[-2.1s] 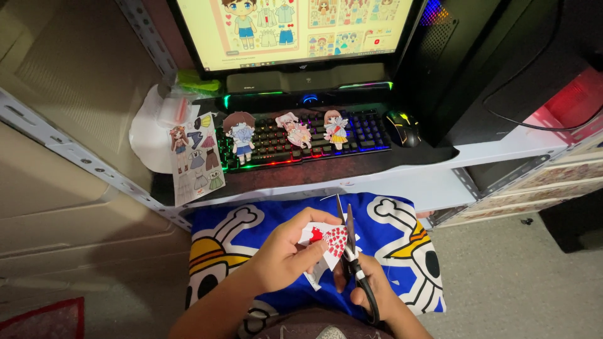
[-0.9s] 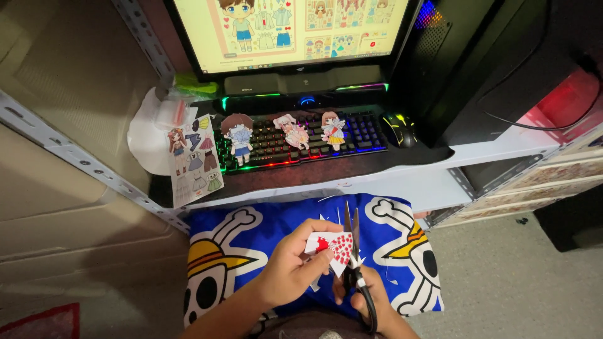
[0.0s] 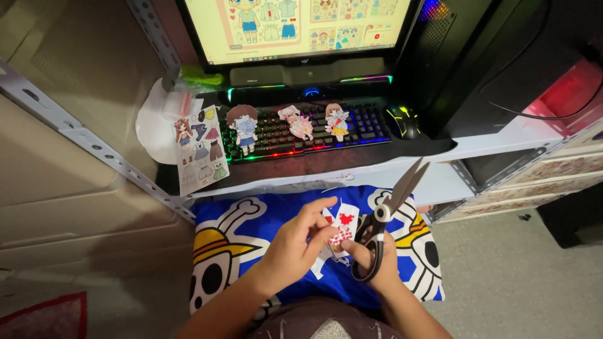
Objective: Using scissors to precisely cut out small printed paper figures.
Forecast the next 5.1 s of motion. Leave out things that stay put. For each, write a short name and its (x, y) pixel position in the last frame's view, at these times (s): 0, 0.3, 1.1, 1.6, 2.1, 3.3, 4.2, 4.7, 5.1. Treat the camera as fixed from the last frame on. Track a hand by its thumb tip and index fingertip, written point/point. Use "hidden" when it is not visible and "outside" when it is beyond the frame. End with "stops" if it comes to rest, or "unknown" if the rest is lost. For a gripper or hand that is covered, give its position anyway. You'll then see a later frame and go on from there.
black-handled scissors: (382, 216) (389, 208) (342, 237) (343, 238) (344, 238) (346, 241) stops
red-patterned paper dress cutout: (343, 227) (334, 215) (324, 202) (326, 203) (326, 203) (329, 203) (331, 202) stops
left hand: (333, 230)/(335, 203) (329, 219)/(326, 193) (325, 209)/(306, 180) (327, 209)/(308, 178) (328, 211)/(309, 180) (329, 210)/(311, 181) (329, 209)/(313, 181) (330, 208)/(314, 180) (335, 214)/(319, 182)
right hand: (342, 242)/(353, 245) (344, 231)/(350, 223) (345, 271)/(326, 255) (346, 272)/(327, 254) (348, 273)/(328, 257) (351, 275)/(336, 264) (351, 274)/(338, 268) (352, 273)/(342, 271) (355, 275)/(337, 266)

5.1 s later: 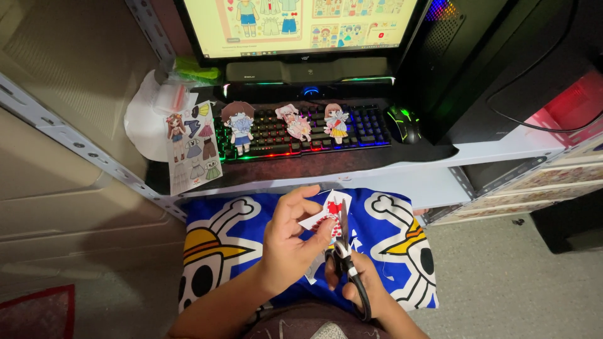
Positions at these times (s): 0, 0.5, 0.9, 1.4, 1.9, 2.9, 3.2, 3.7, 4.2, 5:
red-patterned paper dress cutout: (331, 216) (332, 216) (333, 217) (336, 222) (337, 222) (337, 228) (335, 229) stops
left hand: (332, 224)/(317, 191) (331, 225)/(314, 190) (331, 225)/(312, 190) (334, 229)/(319, 193) (334, 229)/(320, 194) (332, 227)/(322, 193) (331, 228)/(321, 194) (329, 227)/(320, 196) (331, 231)/(323, 205) (329, 233)/(323, 208)
right hand: (351, 291)/(332, 276) (352, 290)/(334, 279) (351, 291)/(335, 280) (352, 294)/(333, 279) (354, 294)/(335, 279) (351, 295)/(327, 274) (351, 296)/(323, 276) (349, 292)/(325, 276) (351, 294)/(319, 273) (350, 289)/(320, 275)

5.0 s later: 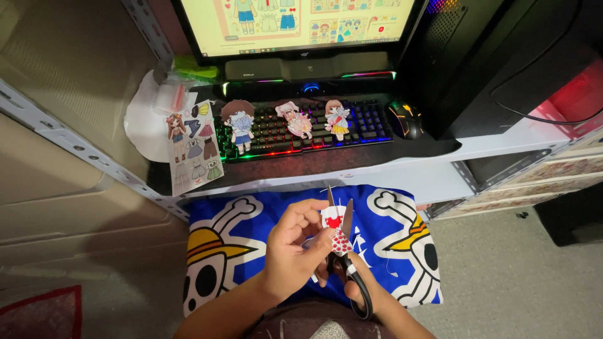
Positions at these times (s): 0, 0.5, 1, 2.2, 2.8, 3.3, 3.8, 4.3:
black-handled scissors: (344, 255) (343, 253) (342, 253) (344, 255) (348, 258) (351, 263) (352, 264) (348, 260)
red-patterned paper dress cutout: (336, 232) (335, 231) (334, 233) (335, 236) (340, 240) (343, 243) (335, 241) (329, 240)
left hand: (332, 232)/(326, 207) (333, 235)/(321, 210) (329, 231)/(317, 220) (331, 232)/(317, 219) (333, 235)/(323, 221) (336, 238)/(326, 223) (329, 234)/(322, 218) (326, 232)/(334, 219)
right hand: (355, 288)/(323, 274) (351, 284)/(320, 280) (354, 285)/(322, 283) (351, 285)/(327, 278) (353, 291)/(335, 283) (356, 295)/(336, 289) (355, 299)/(336, 294) (356, 301)/(335, 284)

